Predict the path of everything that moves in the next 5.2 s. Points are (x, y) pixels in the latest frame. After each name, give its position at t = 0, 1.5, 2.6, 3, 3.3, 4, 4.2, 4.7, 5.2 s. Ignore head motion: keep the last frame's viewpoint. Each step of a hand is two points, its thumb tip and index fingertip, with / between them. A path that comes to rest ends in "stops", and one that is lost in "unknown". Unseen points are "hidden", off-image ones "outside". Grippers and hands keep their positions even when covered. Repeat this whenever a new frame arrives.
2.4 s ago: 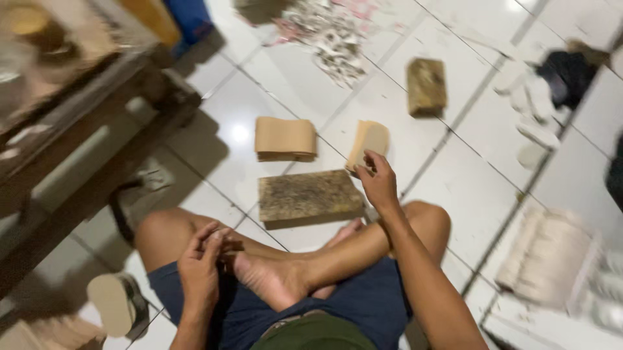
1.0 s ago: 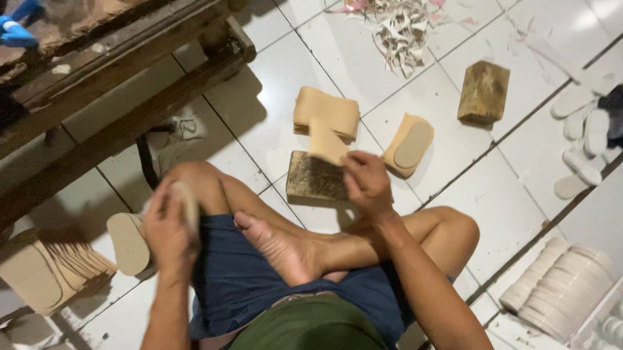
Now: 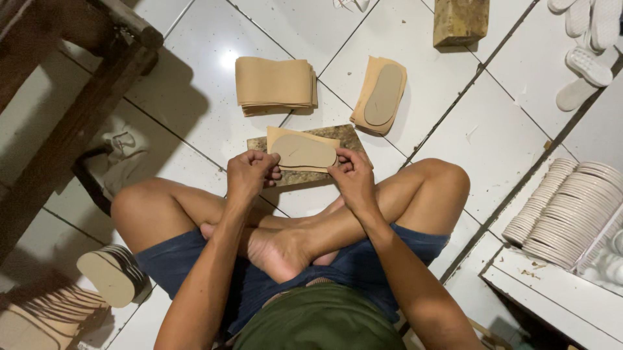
tan sheet with pink reverse: (303, 150) (323, 201) (322, 199) (314, 206) (311, 223) (318, 218) (317, 214) (311, 163) (315, 157)
grey-beige oval insole: (306, 152) hidden hidden hidden (309, 192) hidden hidden hidden hidden
left hand: (276, 155)/(272, 161) (298, 180)/(301, 180) (301, 193)/(299, 174) (312, 215)/(298, 165) (312, 219)/(305, 165) (320, 232)/(312, 175) (316, 215)/(308, 174) (285, 197)/(284, 168) (281, 216)/(286, 190)
right hand: (329, 168)/(336, 152) (343, 177)/(333, 176) (334, 185)/(334, 172) (325, 193)/(329, 176) (340, 206)/(335, 198) (333, 202)/(342, 181) (328, 202)/(341, 167) (326, 148)/(329, 144) (248, 200)/(237, 163)

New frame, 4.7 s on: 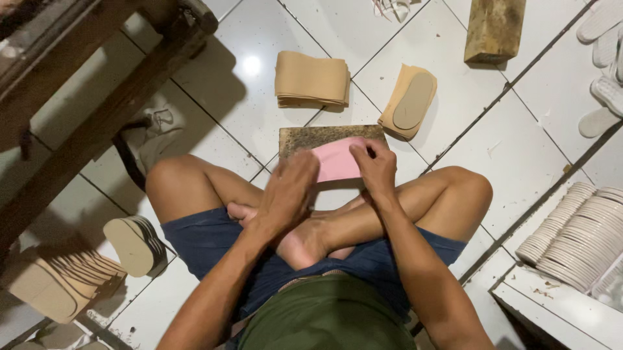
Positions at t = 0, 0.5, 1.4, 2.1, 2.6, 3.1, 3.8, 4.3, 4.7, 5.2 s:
tan sheet with pink reverse: (337, 160) (341, 155) (336, 167) (338, 197) (340, 206) (337, 202) (352, 189) (435, 122) (407, 98) (407, 98)
grey-beige oval insole: hidden hidden (335, 167) hidden hidden hidden (349, 193) (430, 124) (412, 100) (412, 100)
left hand: (310, 188)/(314, 160) (302, 208)/(310, 184) (329, 188)/(327, 175) (321, 178)/(324, 175) (319, 184)/(326, 185) (327, 179)/(326, 174) (333, 178)/(333, 174) (308, 183)/(307, 167) (224, 187)/(223, 176) (96, 241)/(89, 234)
right hand: (354, 146)/(358, 143) (278, 186)/(272, 148) (368, 170)/(362, 165) (359, 176)/(354, 176) (366, 181)/(352, 179) (355, 186)/(353, 180) (358, 201)/(352, 195) (440, 153)/(442, 150) (401, 123)/(415, 107) (310, 91)/(313, 86)

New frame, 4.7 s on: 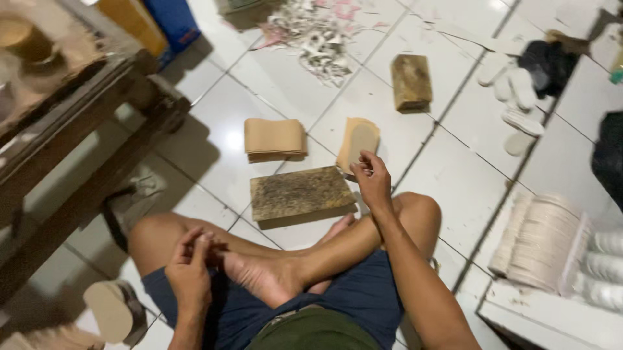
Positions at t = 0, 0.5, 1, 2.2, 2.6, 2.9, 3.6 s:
tan rectangular sheet: (274, 135) (274, 135) (265, 133) (294, 196) stops
grey-beige oval insole: (108, 310) (108, 310) (99, 296) (251, 224) (303, 201) (304, 202) (296, 201)
left hand: (202, 239)/(201, 230) (75, 310)/(69, 304) (109, 286)/(72, 296) (241, 203)/(241, 196) (280, 207)/(278, 214) (279, 208)/(277, 216) (294, 221)/(289, 230)
right hand: (352, 165)/(361, 151) (274, 150)/(276, 145) (269, 140)/(269, 137) (301, 220)/(299, 205) (324, 201)/(327, 187) (325, 201)/(328, 191) (304, 228)/(299, 194)

